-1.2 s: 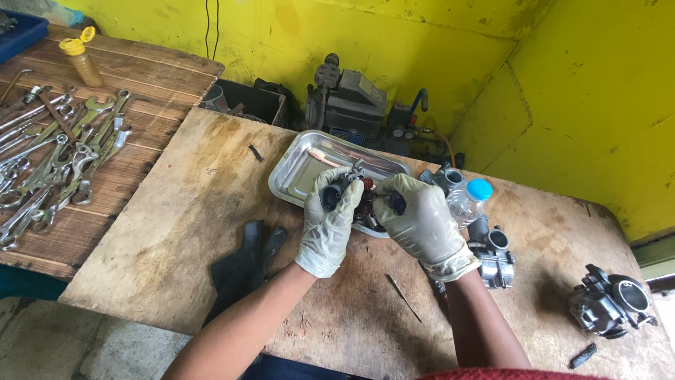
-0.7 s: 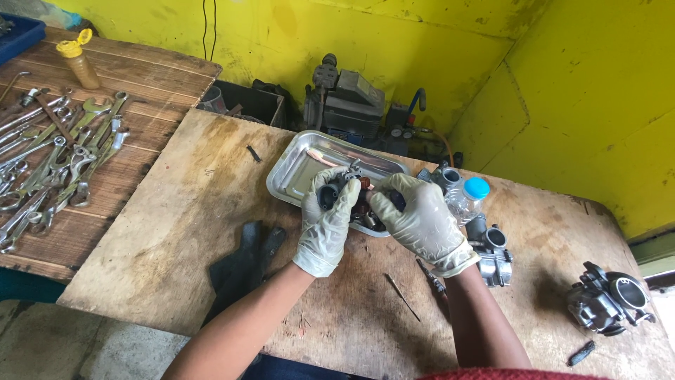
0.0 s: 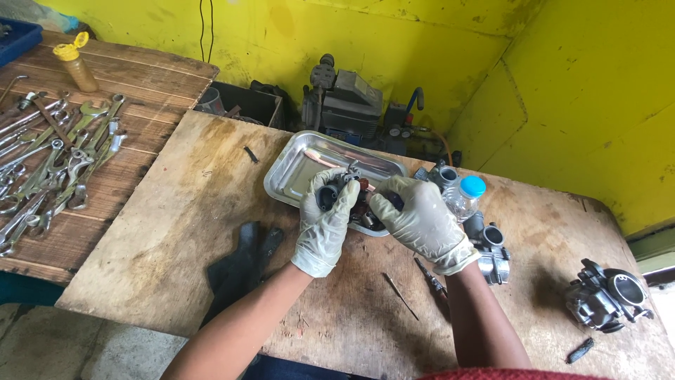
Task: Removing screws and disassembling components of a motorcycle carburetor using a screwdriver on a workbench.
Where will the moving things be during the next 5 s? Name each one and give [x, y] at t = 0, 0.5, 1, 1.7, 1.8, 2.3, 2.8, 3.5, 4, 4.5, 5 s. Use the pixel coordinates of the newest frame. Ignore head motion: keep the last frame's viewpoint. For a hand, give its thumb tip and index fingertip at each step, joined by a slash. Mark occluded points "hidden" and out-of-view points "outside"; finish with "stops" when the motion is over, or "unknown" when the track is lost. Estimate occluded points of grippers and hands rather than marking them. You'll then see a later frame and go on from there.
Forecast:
carburetor body with red-brown floats: [342, 190] [342, 190] [341, 190] [340, 191] [341, 191] [339, 190] [333, 186] [335, 191] [340, 198] stops
left hand: [350, 171]/[347, 171] [349, 169]/[347, 171] [346, 167]/[346, 172] [343, 165]/[346, 171] [344, 165]/[347, 171] [338, 162]/[344, 170] [331, 152]/[339, 163] [313, 161]/[329, 163] [320, 167]/[336, 162] [324, 166]/[338, 166] [333, 163]/[342, 160]
right hand: [372, 198]/[371, 196] [374, 206]/[373, 194] [374, 201]/[373, 195] [373, 198]/[370, 194] [373, 204]/[371, 193] [378, 198]/[373, 186] [374, 191]/[374, 181] [357, 222]/[362, 163] [350, 226]/[353, 169] [346, 214]/[350, 164] [376, 181]/[371, 146]

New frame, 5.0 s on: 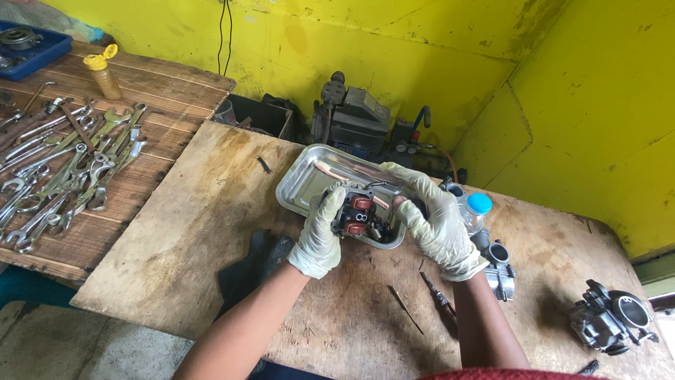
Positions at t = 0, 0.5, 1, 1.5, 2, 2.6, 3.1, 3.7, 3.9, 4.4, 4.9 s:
carburetor body with red-brown floats: [355, 214] [351, 210] [351, 207] [347, 204] [333, 189] [335, 194] [342, 196] [359, 213] [357, 212] [364, 218] [365, 221]
purple-handled screwdriver: [416, 209] [415, 211] [388, 221] [407, 219] [411, 269] [355, 283] [345, 287] stops
thin metal pick: [406, 309] [406, 309] [406, 309] [406, 309] [406, 309] [406, 309] [401, 310] [424, 194] [423, 174] [415, 181] [408, 182]
left hand: [351, 175]/[359, 173] [336, 177]/[349, 174] [332, 174]/[344, 171] [331, 175]/[343, 179] [309, 167]/[336, 172] [306, 172]/[345, 175] [322, 176]/[336, 175] [345, 182]/[349, 180] [344, 184]/[348, 180] [363, 189]/[364, 183] [356, 198]/[372, 191]
right hand: [391, 194]/[387, 161] [388, 202]/[381, 165] [349, 239]/[362, 167] [373, 218]/[369, 188] [359, 262]/[365, 248] [319, 317]/[322, 289] [405, 308]/[413, 318] [404, 210]/[407, 209] [408, 172]/[411, 176] [396, 191]/[422, 145] [398, 192]/[413, 146]

